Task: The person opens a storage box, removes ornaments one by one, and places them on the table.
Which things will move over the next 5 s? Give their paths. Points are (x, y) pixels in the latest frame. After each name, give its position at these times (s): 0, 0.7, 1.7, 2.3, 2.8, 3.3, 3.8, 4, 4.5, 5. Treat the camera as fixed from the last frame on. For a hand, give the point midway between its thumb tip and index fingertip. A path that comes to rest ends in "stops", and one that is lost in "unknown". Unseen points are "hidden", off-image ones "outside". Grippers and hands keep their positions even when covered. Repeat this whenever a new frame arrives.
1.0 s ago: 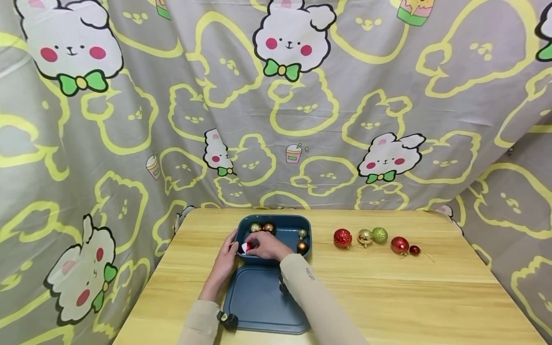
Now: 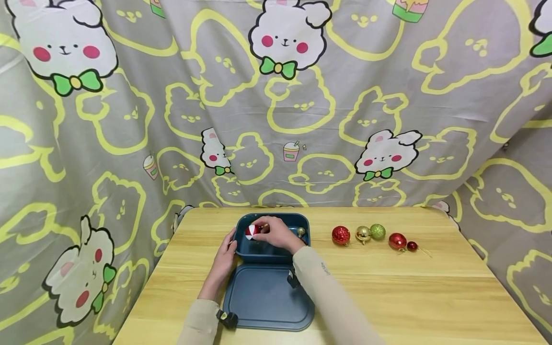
red and white striped ball ornament: (253, 231) (261, 229) (284, 226) (300, 225) (315, 227) (332, 228) (344, 232) (347, 236) (347, 247) (347, 253)
right hand: (251, 233) (260, 230) (283, 227) (299, 225) (316, 227) (334, 229) (345, 233) (348, 237) (349, 248) (348, 254)

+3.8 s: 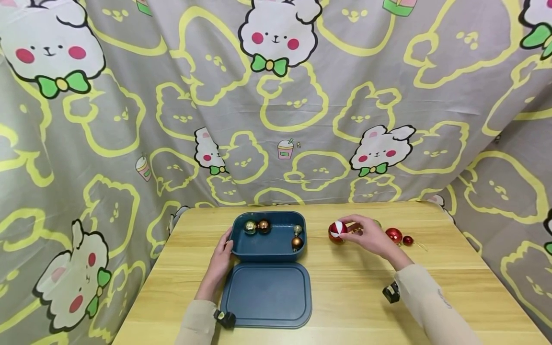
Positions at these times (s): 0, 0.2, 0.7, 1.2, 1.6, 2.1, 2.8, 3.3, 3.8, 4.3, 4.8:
red and white striped ball ornament: (339, 229) (342, 233) (343, 244) (342, 250) stops
right hand: (340, 230) (343, 234) (345, 245) (344, 251) (343, 252) (343, 253) (343, 250) (344, 250) (349, 242) (342, 232) (316, 224)

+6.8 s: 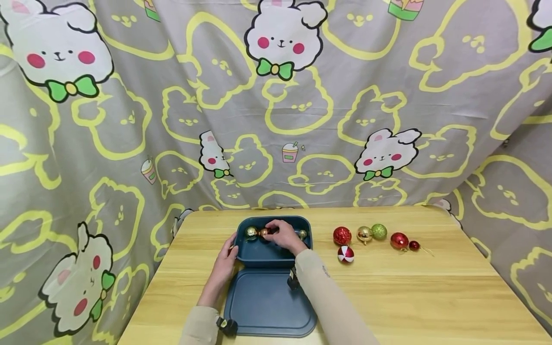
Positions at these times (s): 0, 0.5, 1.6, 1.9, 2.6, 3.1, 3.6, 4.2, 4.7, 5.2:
shiny bronze ball ornament: (265, 233) (265, 237) (263, 229) (263, 227) (264, 229) (277, 231) (295, 233) (316, 236) (338, 236) (355, 237)
right hand: (264, 235) (263, 238) (260, 229) (261, 227) (263, 229) (277, 231) (293, 233) (316, 237) (339, 236) (358, 236)

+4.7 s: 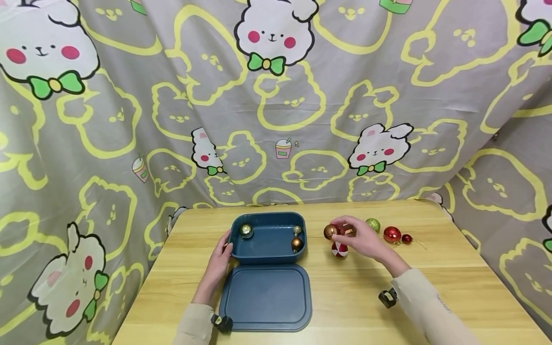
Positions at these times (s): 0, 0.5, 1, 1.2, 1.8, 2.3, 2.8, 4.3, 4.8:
shiny bronze ball ornament: (331, 232) (349, 232) (357, 235) (357, 237) (358, 244) stops
right hand: (333, 232) (351, 232) (360, 235) (360, 236) (360, 242) stops

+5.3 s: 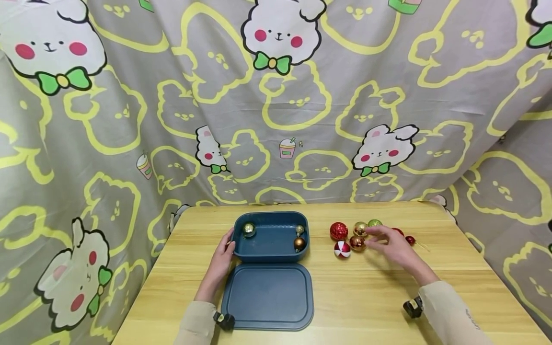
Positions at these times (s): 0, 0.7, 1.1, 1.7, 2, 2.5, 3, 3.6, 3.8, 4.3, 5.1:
shiny gold ball ornament: (249, 229) (249, 229) (249, 229) (249, 229) (249, 229) (249, 229) (249, 229) (249, 230) (248, 232) (247, 241) (249, 235)
right hand: (366, 238) (347, 226) (322, 222) (296, 219) (281, 217) (261, 218) (254, 220) (246, 227) (244, 230) (243, 242) (245, 237)

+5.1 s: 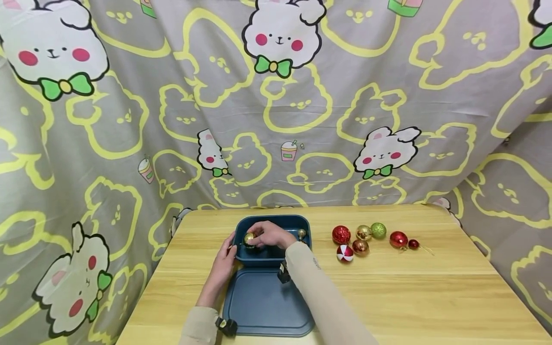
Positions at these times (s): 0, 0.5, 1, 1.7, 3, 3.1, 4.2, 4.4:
shiny gold ball ornament: (250, 239) (252, 235) (254, 231) (271, 231) (306, 227) (308, 227) (356, 231) (365, 231)
right hand: (247, 241) (249, 236) (252, 232) (269, 231) (305, 226) (306, 225) (358, 230) (366, 230)

